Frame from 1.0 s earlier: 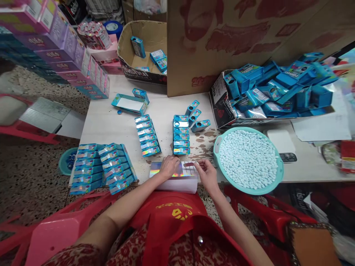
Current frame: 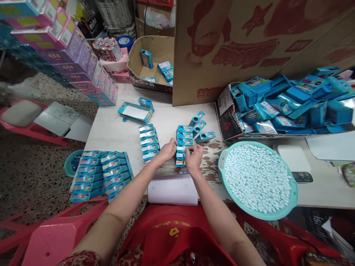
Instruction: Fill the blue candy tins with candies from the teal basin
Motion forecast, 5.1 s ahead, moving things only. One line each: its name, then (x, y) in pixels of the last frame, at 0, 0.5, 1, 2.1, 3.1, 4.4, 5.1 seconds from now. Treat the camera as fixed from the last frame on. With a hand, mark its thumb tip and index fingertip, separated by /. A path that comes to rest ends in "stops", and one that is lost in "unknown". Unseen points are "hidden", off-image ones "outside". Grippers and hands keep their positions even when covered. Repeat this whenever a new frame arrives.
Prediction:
small holographic sticker: hidden hidden hidden hidden hidden (183, 184) (187, 166)
left hand: (175, 146)/(177, 144) (176, 157)/(178, 155) (173, 180)/(172, 174) (176, 153)/(182, 145) (173, 154)/(180, 149) (178, 170)/(179, 171) (185, 167)/(184, 172)
right hand: (187, 147)/(188, 149) (189, 146)/(194, 146) (190, 182)/(189, 179) (178, 175)/(177, 174) (179, 175)/(177, 173) (186, 182)/(185, 184) (192, 165)/(193, 166)

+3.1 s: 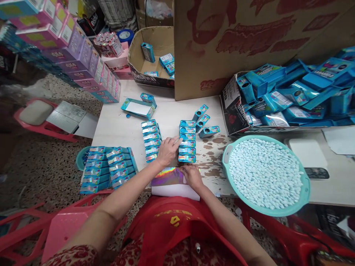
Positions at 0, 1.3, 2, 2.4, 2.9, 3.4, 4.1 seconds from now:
small holographic sticker: hidden (186, 178) (189, 160) (183, 137) (183, 135) (182, 135) hidden
left hand: (175, 148)/(182, 143) (181, 164)/(182, 166) (187, 161)/(186, 166) (179, 138)/(179, 139) (179, 136)/(179, 136) (177, 135)/(179, 133) (177, 157)/(177, 156)
right hand: (181, 169)/(180, 168) (188, 176)/(188, 178) (193, 159)/(195, 160) (188, 135)/(189, 137) (189, 132)/(190, 135) (188, 134)/(188, 136) (198, 152)/(199, 152)

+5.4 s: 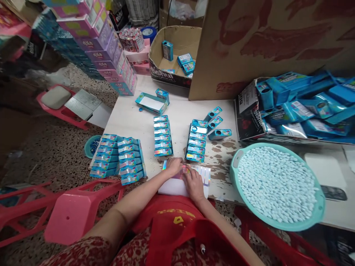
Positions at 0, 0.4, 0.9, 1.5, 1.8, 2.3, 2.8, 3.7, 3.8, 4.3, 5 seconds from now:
small holographic sticker: hidden hidden (192, 171) (196, 156) (195, 128) (196, 128) hidden hidden hidden hidden hidden
left hand: (182, 164)/(183, 164) (183, 163)/(185, 163) (182, 162)/(185, 162) (192, 154)/(191, 157) (188, 128)/(191, 125) (190, 129)/(188, 126) (183, 164)/(184, 161) (184, 164)/(185, 165) stops
right hand: (185, 176)/(183, 171) (186, 171)/(185, 165) (195, 172)/(196, 175) (201, 153)/(202, 156) (201, 129)/(202, 132) (204, 129)/(206, 126) (207, 162)/(211, 159) (188, 175)/(189, 166) (188, 174)/(189, 166) (188, 172)/(189, 165) (188, 173)/(188, 167)

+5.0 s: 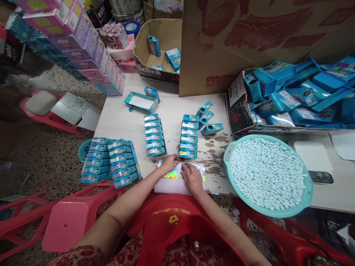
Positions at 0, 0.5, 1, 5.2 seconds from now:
tray of blue candy tins: (189, 137) (189, 137) (189, 137) (63, 170)
small holographic sticker: hidden (189, 166) (189, 145) hidden
left hand: (177, 162)/(179, 162) (177, 159)/(179, 160) (187, 144)/(187, 147) (59, 168)/(71, 158)
right hand: (183, 170)/(182, 165) (194, 167)/(195, 169) (193, 143)/(195, 147) (68, 180)/(95, 161)

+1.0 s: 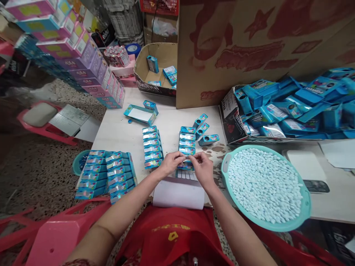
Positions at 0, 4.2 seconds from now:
tray of blue candy tins: (187, 146) (62, 186)
left hand: (185, 156)/(186, 159) (56, 184)/(69, 172)
right hand: (191, 155)/(193, 159) (64, 197)/(92, 175)

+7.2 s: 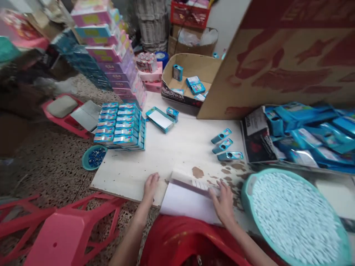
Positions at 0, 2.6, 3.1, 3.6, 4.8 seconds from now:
holographic sticker sheet with white backing: (191, 199) outside outside outside outside
left hand: (157, 176)/(157, 174) outside outside outside outside/(339, 204)
right hand: (206, 190)/(211, 182) outside unknown

